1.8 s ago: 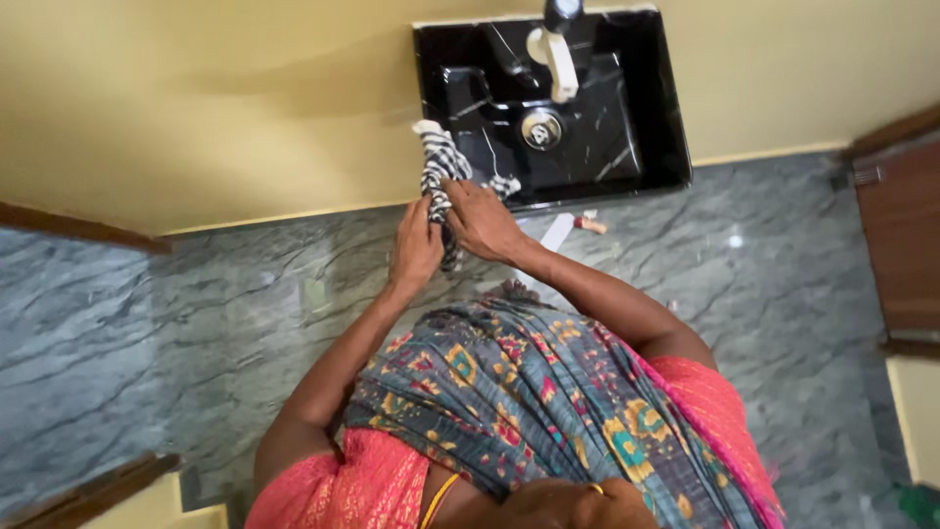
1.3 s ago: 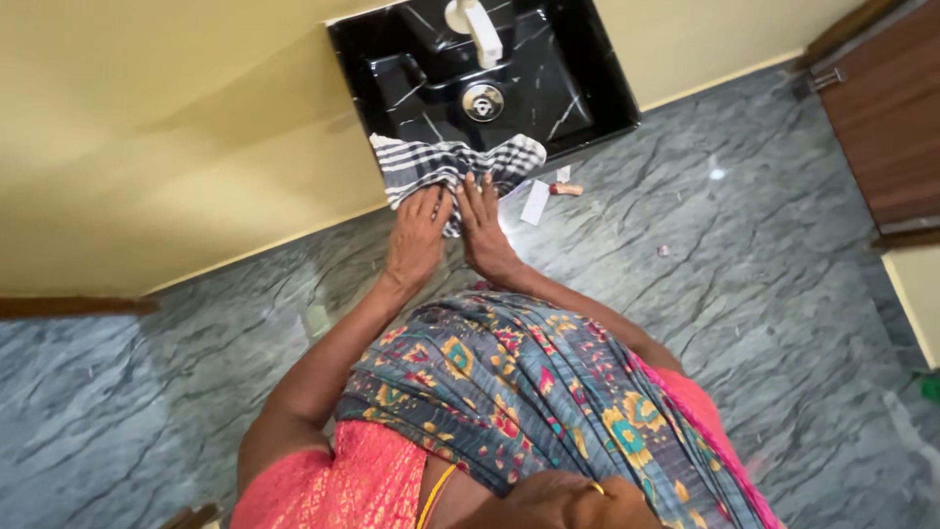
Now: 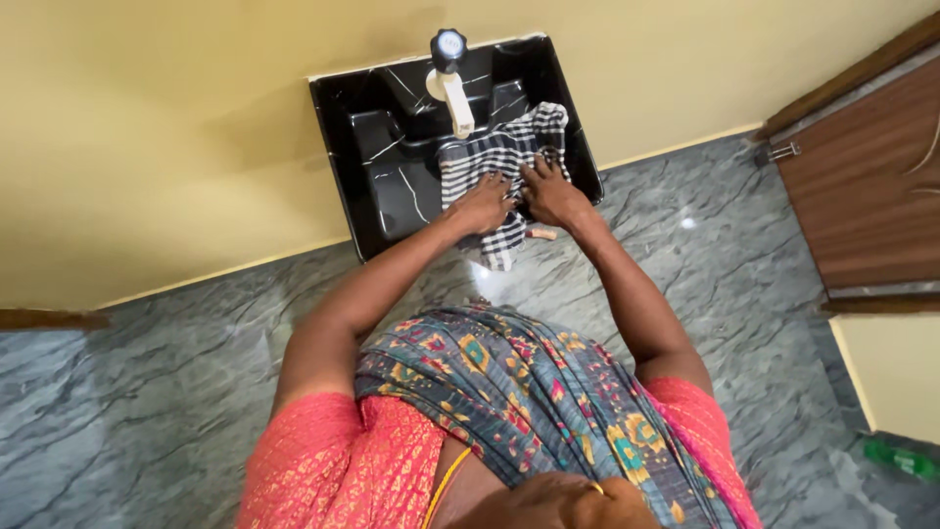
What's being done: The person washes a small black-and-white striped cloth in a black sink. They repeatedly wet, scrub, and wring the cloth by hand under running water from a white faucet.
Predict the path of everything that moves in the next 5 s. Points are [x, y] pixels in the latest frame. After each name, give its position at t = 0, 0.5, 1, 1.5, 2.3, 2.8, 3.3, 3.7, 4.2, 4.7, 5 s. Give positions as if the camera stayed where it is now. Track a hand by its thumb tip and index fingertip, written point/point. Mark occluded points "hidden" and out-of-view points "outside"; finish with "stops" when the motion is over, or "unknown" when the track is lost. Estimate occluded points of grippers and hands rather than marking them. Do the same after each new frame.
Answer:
black-and-white striped cloth: [502, 165] [495, 135] [483, 160] [455, 208] [459, 183] [453, 193] [400, 146] [421, 120] [437, 146] [551, 106] [548, 105]
left hand: [510, 211]/[509, 200] [499, 180]/[493, 141] [477, 192]/[484, 166] [430, 194]/[411, 166] [433, 186]/[412, 156] [417, 178]/[408, 168] [387, 142]/[383, 116] [411, 132]/[419, 104] [455, 166]/[458, 149] [550, 159]/[536, 128] [550, 156]/[541, 128]
right hand: [526, 199]/[520, 171] [503, 164]/[499, 123] [494, 168]/[488, 134] [479, 191]/[487, 149] [433, 130]/[425, 96] [431, 167]/[461, 123] [436, 200]/[424, 159] [438, 174]/[440, 131] [483, 169]/[480, 146] [579, 102]/[567, 71] [563, 122]/[548, 80]

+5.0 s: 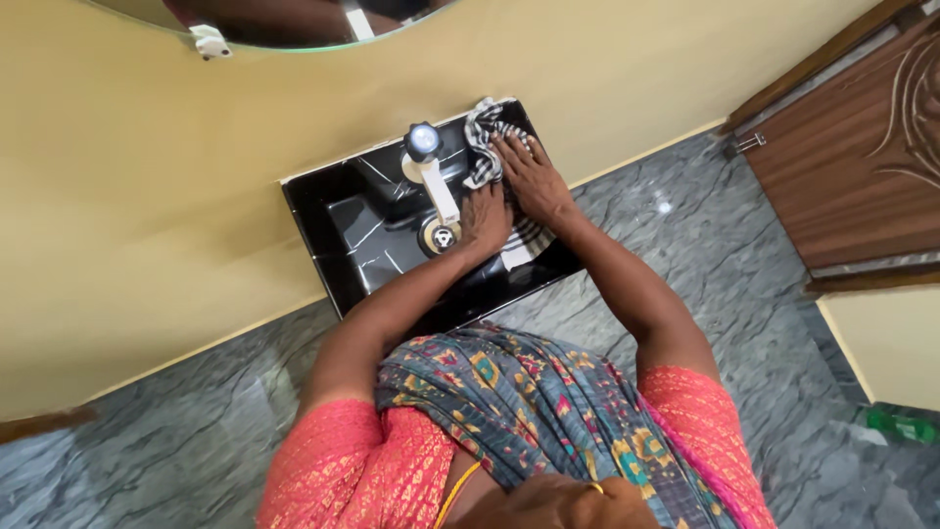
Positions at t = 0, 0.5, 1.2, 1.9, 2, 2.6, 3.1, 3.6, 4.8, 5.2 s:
black-and-white striped cloth: [499, 165] [489, 199] [460, 193] [464, 224] [469, 221] [405, 241] [500, 236] [475, 159] [505, 248] [417, 247]
left hand: [508, 210]/[497, 184] [500, 250]/[477, 231] [481, 258]/[463, 223] [467, 279]/[452, 254] [463, 267]/[461, 245] [397, 273]/[395, 272] [501, 286]/[498, 277] [489, 228]/[489, 208] [487, 274]/[490, 266] [425, 292]/[421, 293]
right hand: [515, 179]/[495, 143] [521, 192]/[511, 176] [471, 214]/[448, 180] [475, 266]/[466, 227] [470, 259]/[468, 212] [422, 267]/[403, 245] [508, 266]/[509, 258] [482, 201]/[462, 164] [502, 266]/[510, 259] [432, 289]/[415, 268]

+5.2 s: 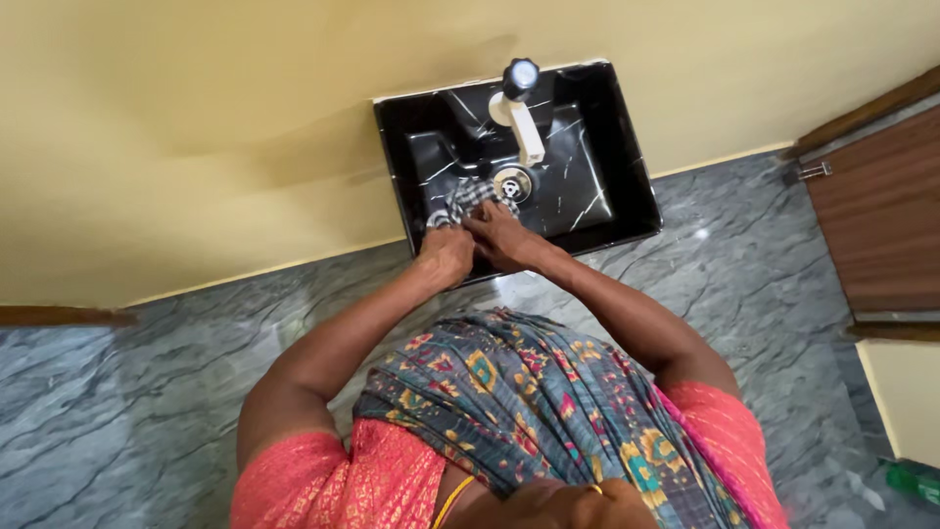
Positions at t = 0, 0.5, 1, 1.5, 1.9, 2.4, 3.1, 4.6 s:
black-and-white striped cloth: [467, 203] [475, 181] [582, 220] [623, 212] [599, 183] [539, 127] [503, 178] [484, 237]
left hand: [466, 250]/[462, 251] [473, 222]/[474, 215] [548, 248]/[563, 233] [603, 237]/[606, 218] [579, 225]/[589, 205] [531, 175]/[534, 150] [481, 203]/[494, 200] [465, 255]/[461, 250]
right hand: [476, 247]/[462, 222] [490, 214]/[467, 191] [577, 226]/[582, 230] [627, 215]/[628, 207] [602, 198]/[609, 171] [550, 157]/[540, 112] [512, 188]/[504, 164] [520, 240]/[493, 239]

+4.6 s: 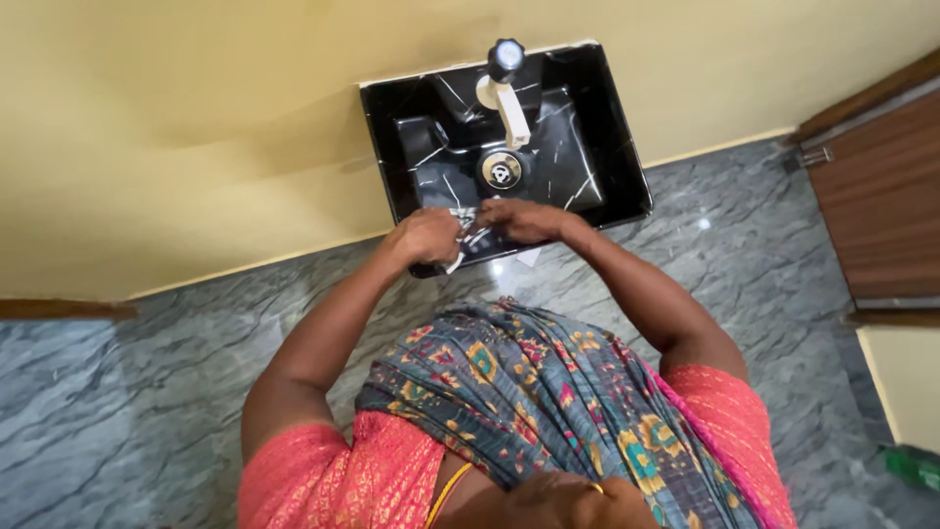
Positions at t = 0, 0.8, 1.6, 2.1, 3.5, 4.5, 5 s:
black-and-white striped cloth: [467, 229] [501, 237] [571, 221] [603, 217] [589, 226] [525, 108] [505, 90]
left hand: [449, 248]/[445, 244] [487, 254]/[479, 252] [549, 257]/[574, 229] [592, 258]/[621, 237] [565, 265]/[596, 249] [563, 156]/[551, 121] [546, 133]/[537, 101]
right hand: [503, 231]/[476, 231] [517, 245]/[508, 229] [524, 272]/[561, 253] [546, 252]/[570, 234] [566, 257]/[580, 243] [565, 140]/[543, 134] [543, 124]/[530, 109]

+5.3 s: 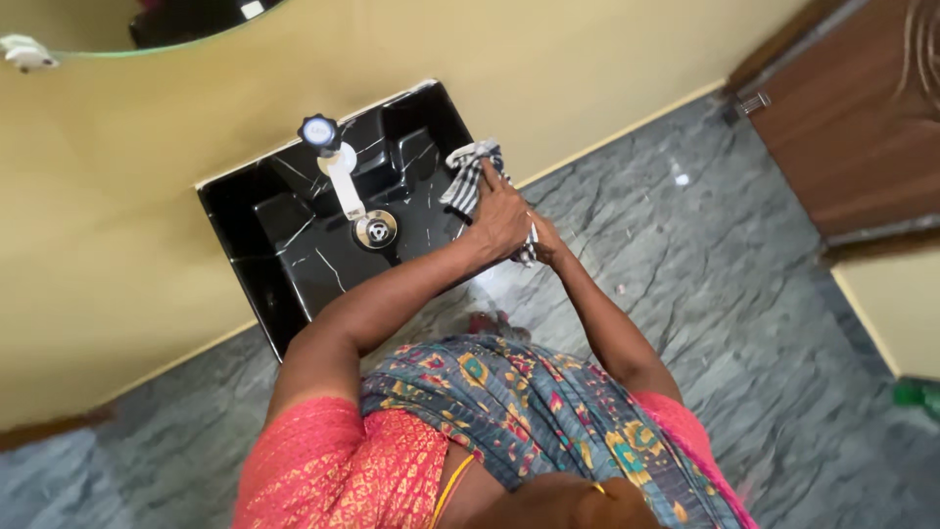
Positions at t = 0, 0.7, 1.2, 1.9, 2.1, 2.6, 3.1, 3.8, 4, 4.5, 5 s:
black-and-white striped cloth: [476, 176] [557, 241] [538, 260] [559, 226] [559, 231] [527, 272] [511, 293] [600, 214] [614, 185] [557, 131] [552, 109]
left hand: [522, 217]/[509, 200] [531, 294]/[552, 274] [510, 308]/[538, 282] [545, 277]/[561, 256] [545, 281]/[558, 261] [511, 327]/[518, 309] [486, 351]/[507, 324] [572, 257]/[598, 231] [594, 233]/[617, 206] [566, 147]/[569, 115] [567, 128]/[569, 120]
right hand: [523, 200]/[504, 200] [515, 278]/[537, 259] [517, 295]/[532, 274] [553, 273]/[549, 253] [552, 276]/[544, 259] [482, 315]/[509, 299] [467, 334]/[491, 312] [551, 257]/[580, 237] [591, 230]/[611, 211] [583, 133]/[571, 124] [578, 117]/[564, 110]

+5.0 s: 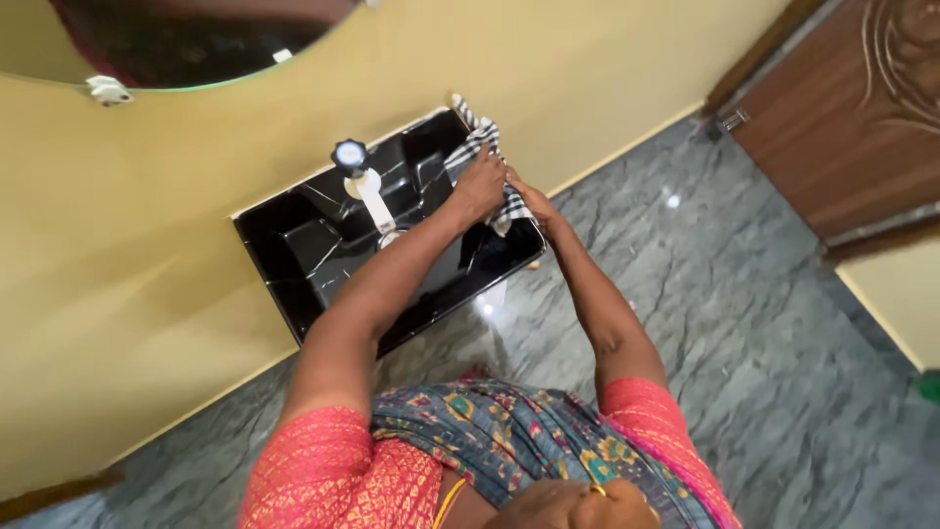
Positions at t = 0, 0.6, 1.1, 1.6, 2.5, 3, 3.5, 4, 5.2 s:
black-and-white striped cloth: [483, 165] [555, 204] [544, 269] [459, 292] [399, 236] [442, 309] [429, 225] [453, 242] [487, 192]
left hand: [499, 183]/[502, 173] [552, 249]/[569, 221] [503, 304]/[524, 279] [432, 343]/[445, 319] [409, 279]/[408, 275] [449, 348]/[441, 346] [430, 270]/[429, 253] [462, 290]/[456, 257] [476, 246]/[481, 226]
right hand: [507, 172]/[498, 163] [574, 240]/[578, 225] [530, 295]/[543, 284] [470, 340]/[466, 320] [397, 295]/[392, 281] [447, 347]/[431, 337] [453, 289]/[442, 256] [490, 284]/[475, 260] [488, 228]/[483, 215]

